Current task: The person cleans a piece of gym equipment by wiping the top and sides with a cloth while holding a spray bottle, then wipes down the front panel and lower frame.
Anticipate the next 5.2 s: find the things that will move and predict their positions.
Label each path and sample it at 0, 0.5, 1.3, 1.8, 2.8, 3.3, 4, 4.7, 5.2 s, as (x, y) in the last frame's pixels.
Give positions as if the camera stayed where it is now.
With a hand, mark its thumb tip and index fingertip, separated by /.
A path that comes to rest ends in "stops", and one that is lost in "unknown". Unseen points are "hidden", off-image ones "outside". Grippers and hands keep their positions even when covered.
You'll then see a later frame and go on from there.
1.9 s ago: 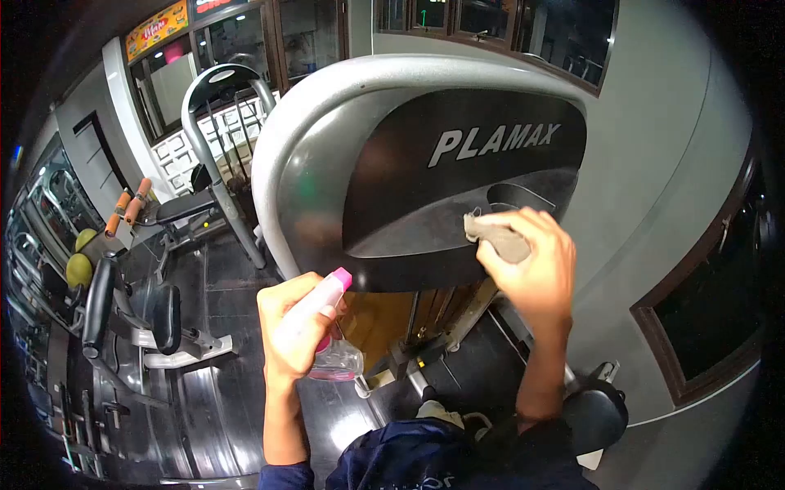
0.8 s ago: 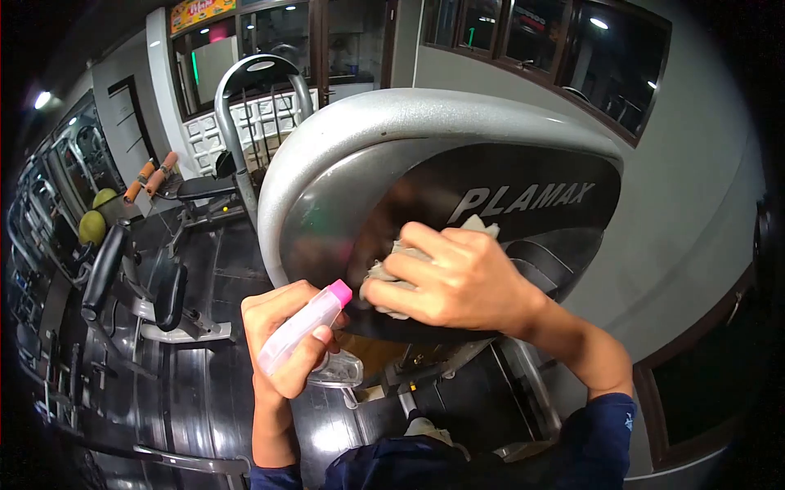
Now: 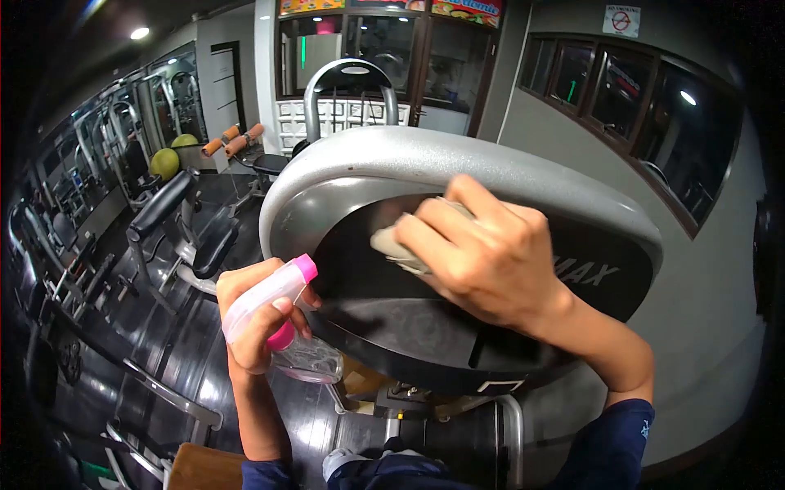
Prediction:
clear spray bottle with pink nozzle: (287, 331) (264, 290) (242, 152) (263, 132) (221, 181) (210, 219) (222, 270) stops
grey-beige cleaning cloth: (411, 241) (471, 234) (401, 170) (411, 119) (343, 133) (410, 167) (330, 226) (269, 268) (262, 256)
left hand: (282, 303)/(305, 295) (262, 248)/(294, 253) (266, 106)/(303, 135) (297, 92)/(319, 137) (233, 148)/(260, 176) (214, 177)/(251, 202) (213, 225)/(250, 244) (219, 231)/(249, 255) (223, 236)/(249, 261)
right hand: (419, 244)/(428, 238) (473, 239)/(474, 221) (386, 181)/(398, 153) (381, 121)/(417, 122) (324, 144)/(358, 135) (391, 165)/(408, 156) (319, 229)/(326, 206) (276, 281)/(264, 254) (267, 264)/(257, 239)

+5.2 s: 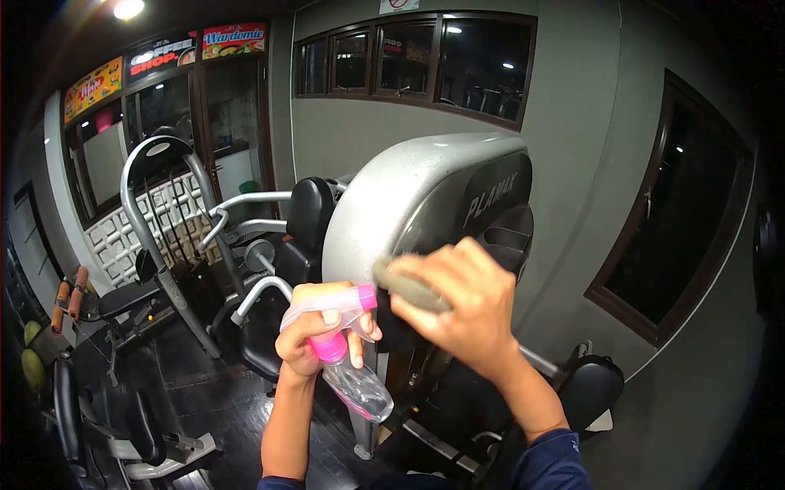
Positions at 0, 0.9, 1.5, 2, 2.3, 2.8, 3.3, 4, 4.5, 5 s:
clear spray bottle with pink nozzle: (340, 359) (340, 357) (341, 382) (353, 381) (350, 381) (287, 387) (251, 332) (259, 291) (272, 271) (276, 261)
grey-beige cleaning cloth: (410, 285) (437, 312) (467, 324) (437, 342) (464, 334) (414, 343) (401, 331) (361, 180) (383, 150) (375, 194)
left hand: (324, 321)/(366, 321) (321, 329)/(360, 327) (335, 362)/(363, 359) (337, 369)/(365, 362) (335, 368)/(360, 363) (268, 369)/(302, 354) (260, 264)/(299, 267) (268, 231)/(304, 236) (286, 240)/(304, 245) (291, 266)/(297, 257)
right hand: (403, 296)/(405, 269) (427, 315)/(430, 294) (455, 324)/(467, 310) (430, 346)/(443, 331) (454, 328)/(469, 319) (408, 343)/(416, 329) (387, 328)/(397, 308) (365, 197)/(367, 174) (385, 160)/(387, 141) (369, 216)/(372, 189)

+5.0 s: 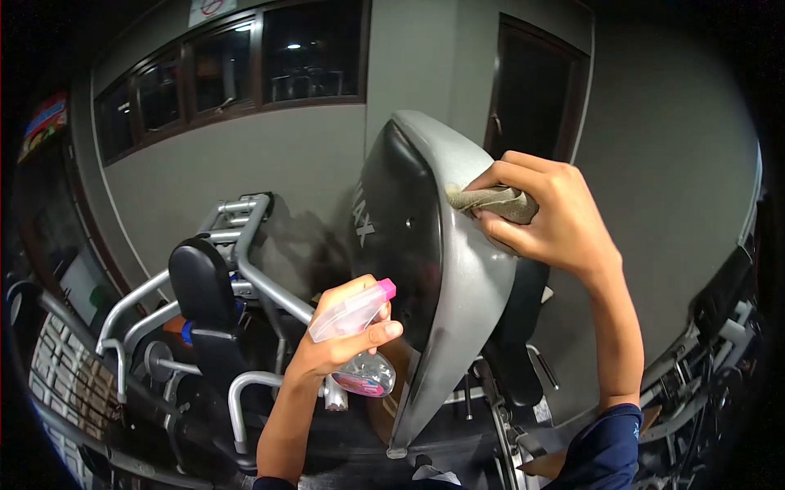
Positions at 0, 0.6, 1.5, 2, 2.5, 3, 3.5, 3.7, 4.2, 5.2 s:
clear spray bottle with pink nozzle: (359, 343) (378, 360) (387, 394) (389, 402) (400, 406) (402, 407) (401, 417) (393, 412) (355, 389) (282, 255)
grey-beige cleaning cloth: (493, 202) (524, 187) (443, 350) (477, 350) (504, 322) (486, 336) (463, 362) (452, 351) (437, 352) (364, 243)
left hand: (400, 330)/(381, 319) (401, 329)/(407, 332) (398, 373)/(408, 365) (396, 390)/(403, 375) (418, 392)/(409, 380) (419, 394)/(408, 385) (412, 403)/(404, 396) (406, 400)/(400, 392) (373, 381)/(371, 373) (298, 212)/(309, 219)
right hand: (496, 224)/(485, 198) (512, 191)/(507, 171) (446, 360)/(444, 340) (468, 354)/(477, 334) (493, 320)/(506, 304) (468, 338)/(490, 320) (454, 365)/(465, 351) (447, 358)/(457, 345) (434, 348)/(442, 340) (371, 269)/(365, 235)

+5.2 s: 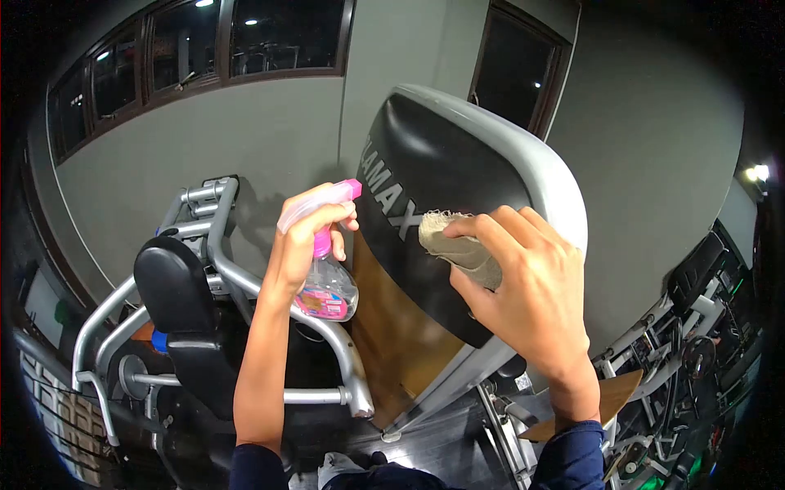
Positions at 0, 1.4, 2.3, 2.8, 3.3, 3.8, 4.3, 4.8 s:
clear spray bottle with pink nozzle: (323, 260) (309, 194) (304, 186) (302, 192) (303, 209) (299, 217) (305, 210) (312, 189)
grey-beige cleaning cloth: (459, 245) (418, 104) (381, 132) (391, 124) (381, 154) (385, 224) (380, 199) (414, 124)
left hand: (345, 203)/(353, 211) (325, 160)/(342, 157) (319, 161)/(331, 165) (317, 172)/(325, 179) (319, 192)/(326, 196) (313, 203)/(317, 206) (323, 189)/(332, 202) (337, 157)/(343, 180)
right hand: (464, 275)/(467, 237) (418, 111)/(435, 106) (384, 135)/(391, 130) (393, 121)/(402, 124) (378, 155)/(390, 151) (357, 236)/(361, 224) (369, 207)/(375, 202) (415, 132)/(421, 122)

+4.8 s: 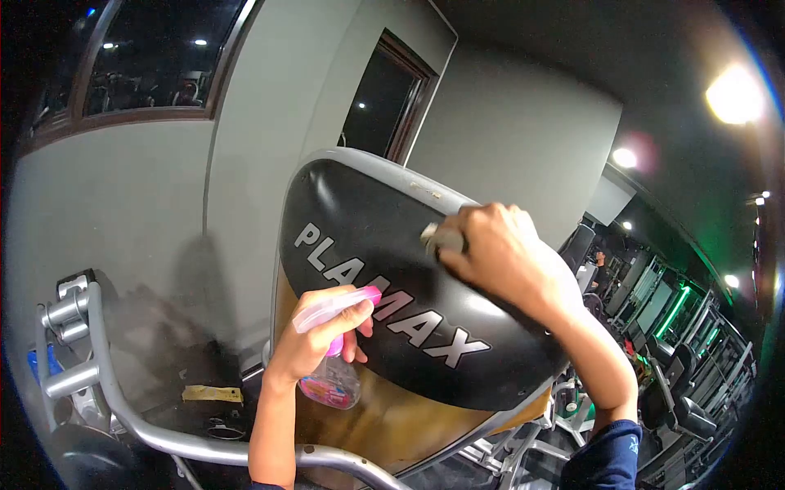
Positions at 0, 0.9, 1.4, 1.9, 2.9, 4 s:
clear spray bottle with pink nozzle: (331, 352) (309, 394) (299, 403) (340, 401) (378, 372) (405, 392)
grey-beige cleaning cloth: (443, 239) (417, 293) (445, 349) (438, 371) (480, 277) (537, 316)
left hand: (368, 302)/(370, 326) (332, 353)/(342, 364) (318, 364)/(328, 374) (368, 367)/(373, 377) (418, 328)/(416, 341) (437, 373)/(420, 368)
right hand: (452, 252)/(451, 236) (414, 310)/(416, 296) (428, 360)/(422, 345) (446, 384)/(431, 372) (495, 287)/(499, 279) (548, 321)/(551, 318)

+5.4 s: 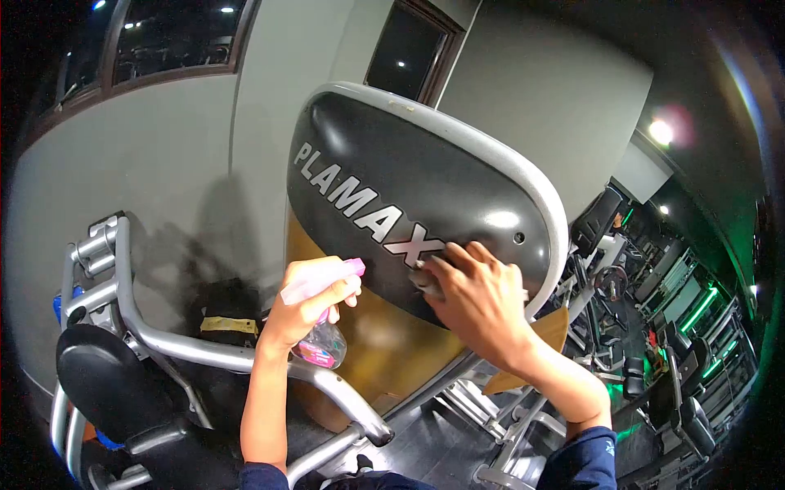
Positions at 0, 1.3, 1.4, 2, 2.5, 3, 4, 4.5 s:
clear spray bottle with pink nozzle: (320, 318) (354, 331) (360, 333) (389, 323) (399, 316) (415, 318) (403, 315) (406, 317)
grey-beige cleaning cloth: (429, 281) (497, 282) (498, 261) (519, 225) (504, 238) (521, 198) (545, 283) (493, 275)
left hand: (353, 282)/(363, 280) (391, 296)/(392, 307) (396, 299)/(397, 307) (424, 275)/(429, 283) (432, 265)/(431, 282) (444, 274)/(444, 291) (428, 279)/(438, 288) (433, 281)/(441, 290)
right hand: (434, 293)/(433, 272) (498, 300)/(501, 273) (499, 278)/(505, 251) (522, 233)/(527, 222) (515, 240)/(523, 239) (530, 207)/(538, 203) (531, 295)/(548, 271) (489, 292)/(502, 266)

